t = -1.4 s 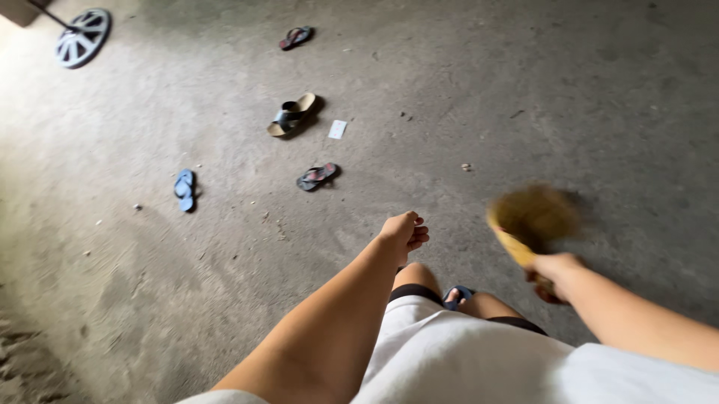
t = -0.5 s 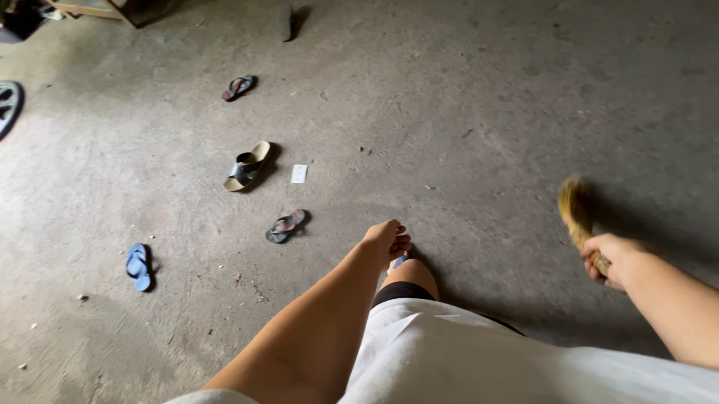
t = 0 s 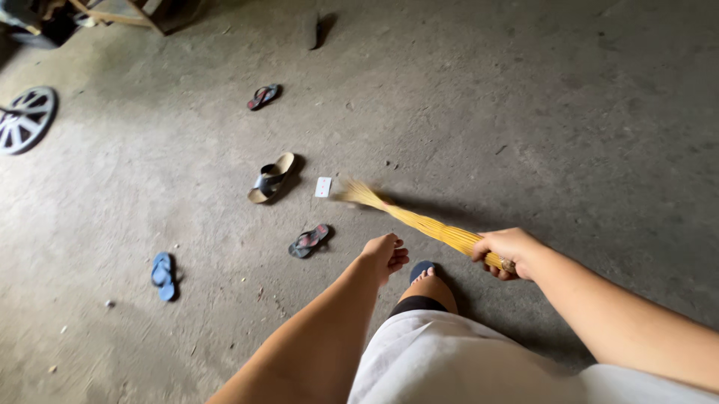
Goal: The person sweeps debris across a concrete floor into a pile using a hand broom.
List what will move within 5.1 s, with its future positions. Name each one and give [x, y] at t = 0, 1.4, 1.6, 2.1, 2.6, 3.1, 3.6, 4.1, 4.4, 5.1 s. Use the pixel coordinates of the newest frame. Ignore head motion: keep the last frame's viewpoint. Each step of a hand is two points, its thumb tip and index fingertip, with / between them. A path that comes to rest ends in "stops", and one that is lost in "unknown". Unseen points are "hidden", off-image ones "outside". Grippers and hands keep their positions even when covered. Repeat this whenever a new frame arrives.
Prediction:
yellow straw hand broom: [418, 221] [500, 199] [599, 232] [426, 192] [678, 168] [548, 187] [585, 109] [503, 147] [411, 105] [505, 109]
left hand: [397, 239]/[401, 246] [416, 213]/[422, 221] [421, 212]/[427, 220] [417, 218]/[422, 224] [528, 188]/[536, 194] [503, 192]/[510, 198] [499, 158]/[506, 163] [437, 160]/[443, 166] [413, 149]/[419, 154] [424, 118]/[428, 134]
right hand: [476, 260]/[474, 247] [536, 262]/[538, 266] [598, 267]/[610, 274] [477, 217]/[483, 219] [678, 203]/[683, 210] [581, 197]/[588, 199] [620, 148]/[624, 151] [530, 156]/[535, 157] [472, 113]/[475, 119] [521, 116]/[527, 120]

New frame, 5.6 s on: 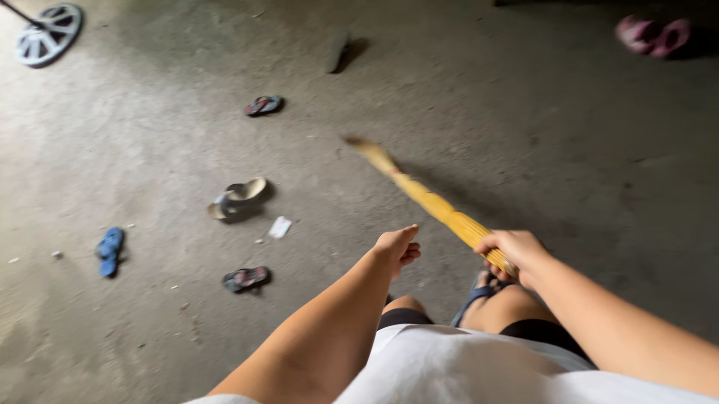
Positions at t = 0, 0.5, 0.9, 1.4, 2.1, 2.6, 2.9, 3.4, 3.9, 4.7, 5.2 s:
yellow straw hand broom: [427, 200] [592, 248] [420, 204] [616, 167] [406, 141] [570, 103] [507, 129] [421, 79] [591, 65] outside [495, 18]
left hand: [416, 227]/[417, 238] [457, 226]/[459, 237] [449, 218]/[452, 227] [481, 177]/[478, 187] [434, 148]/[430, 162] [434, 116]/[437, 128] [410, 133]/[413, 144] [429, 110]/[434, 121] [443, 97]/[449, 107] [486, 23]/[494, 31] [471, 24]/[478, 30]
right hand: [478, 248]/[482, 251] [593, 238]/[595, 245] [486, 215]/[489, 219] [623, 185]/[623, 193] [468, 141]/[469, 149] [581, 118]/[583, 132] [521, 137]/[528, 145] [474, 92]/[477, 101] [588, 60]/[588, 70] outside/[589, 9] [529, 15]/[533, 25]

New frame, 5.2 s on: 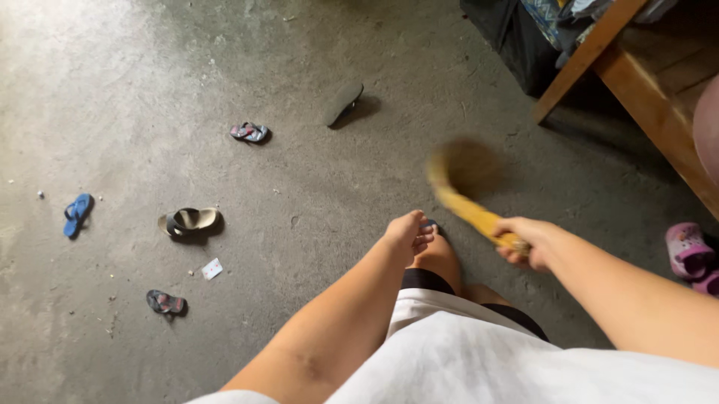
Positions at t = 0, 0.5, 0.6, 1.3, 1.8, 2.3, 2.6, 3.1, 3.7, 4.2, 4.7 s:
yellow straw hand broom: [463, 206] [509, 158] [568, 170] [382, 118] [497, 116] [355, 89] [452, 53] [488, 90] [308, 96] [307, 60] [443, 146]
dark grey-soled flip-flop: [345, 104] [345, 104] [345, 104] [345, 104] [345, 104] [345, 104] [345, 104] [345, 104] [310, 97] [241, 105] [241, 105]
left hand: [421, 211]/[429, 219] [443, 165]/[448, 177] [440, 159]/[447, 172] [395, 151]/[402, 159] [384, 148]/[393, 156] [371, 149]/[381, 155] [396, 118]/[408, 123] [373, 112]/[384, 118] [267, 124]/[280, 129] [280, 131]/[292, 136] [329, 136]/[339, 141]
right hand: [497, 230]/[501, 238] [528, 205]/[535, 216] [573, 208]/[579, 222] [441, 133]/[448, 143] [506, 116]/[512, 127] [404, 94]/[412, 101] [475, 66]/[481, 76] [499, 79]/[498, 94] [329, 101]/[335, 103] [334, 97]/[338, 94] [446, 147]/[451, 156]

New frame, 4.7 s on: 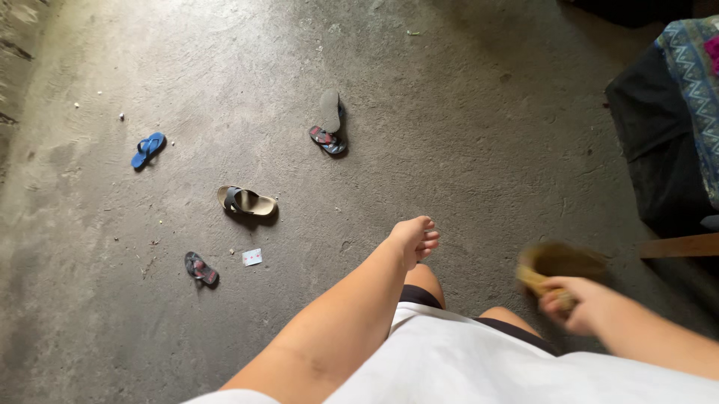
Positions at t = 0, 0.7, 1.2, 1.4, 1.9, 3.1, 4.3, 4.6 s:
yellow straw hand broom: [539, 278] [629, 236] [545, 200] [527, 167] [651, 178] [526, 130] [639, 14] [659, 34]
left hand: [425, 220]/[432, 227] [521, 217]/[525, 224] [495, 177]/[499, 182] [507, 155]/[511, 161] [504, 137]/[506, 144] [504, 130]/[506, 136] [585, 48]/[582, 56] [567, 41]/[568, 50]
right hand: [544, 282]/[545, 293] [657, 316]/[662, 305] [569, 234]/[574, 239] [584, 203]/[586, 205] [657, 204]/[660, 212] [575, 135]/[576, 143] [677, 47]/[677, 55] [668, 38]/[676, 41]

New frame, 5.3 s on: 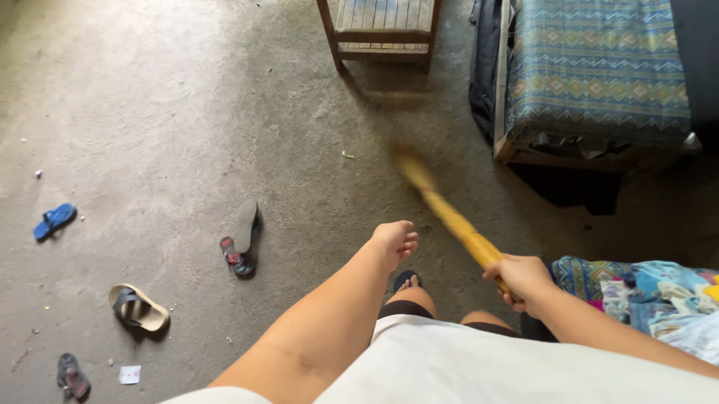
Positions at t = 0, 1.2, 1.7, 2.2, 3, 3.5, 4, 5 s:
yellow straw hand broom: [454, 221] [638, 209] [709, 256] [592, 224] [713, 229] [693, 219] [689, 241] [685, 236]
left hand: [408, 225]/[412, 229] [570, 214]/[568, 219] [569, 204]/[568, 210] [553, 209]/[550, 214] [578, 199]/[574, 205] [587, 195]/[584, 202] [550, 209]/[548, 215] [570, 202]/[567, 207]
right hand: [487, 276]/[484, 258] [682, 256]/[687, 264] outside/[718, 269] [634, 243]/[635, 247] outside outside outside outside

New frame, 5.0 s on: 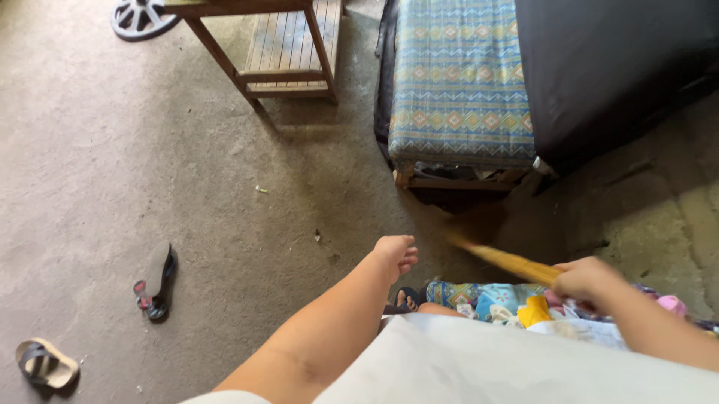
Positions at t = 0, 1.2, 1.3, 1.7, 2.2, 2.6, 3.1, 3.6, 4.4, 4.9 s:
yellow straw hand broom: [513, 263] [347, 256] [344, 259] [374, 299] [247, 258] [354, 264] [333, 246] [557, 266] [347, 192] [284, 182]
small orange scrap: hidden hidden [181, 266] [206, 262] stops
left hand: [410, 237]/[414, 240] [333, 262]/[339, 266] [324, 260]/[330, 264] [260, 281]/[267, 285] [239, 284]/[247, 286] [256, 264]/[264, 267] [338, 235]/[342, 240] [388, 211]/[393, 216] [326, 209]/[332, 212] [260, 195]/[269, 198]
right hand: [562, 297]/[548, 276] [403, 298]/[398, 266] [399, 304]/[398, 280] [385, 305]/[391, 314] [290, 280]/[299, 289] [360, 271]/[364, 280] [369, 262]/[376, 269] [564, 270]/[570, 278] [385, 210]/[390, 212] [311, 185]/[317, 184]

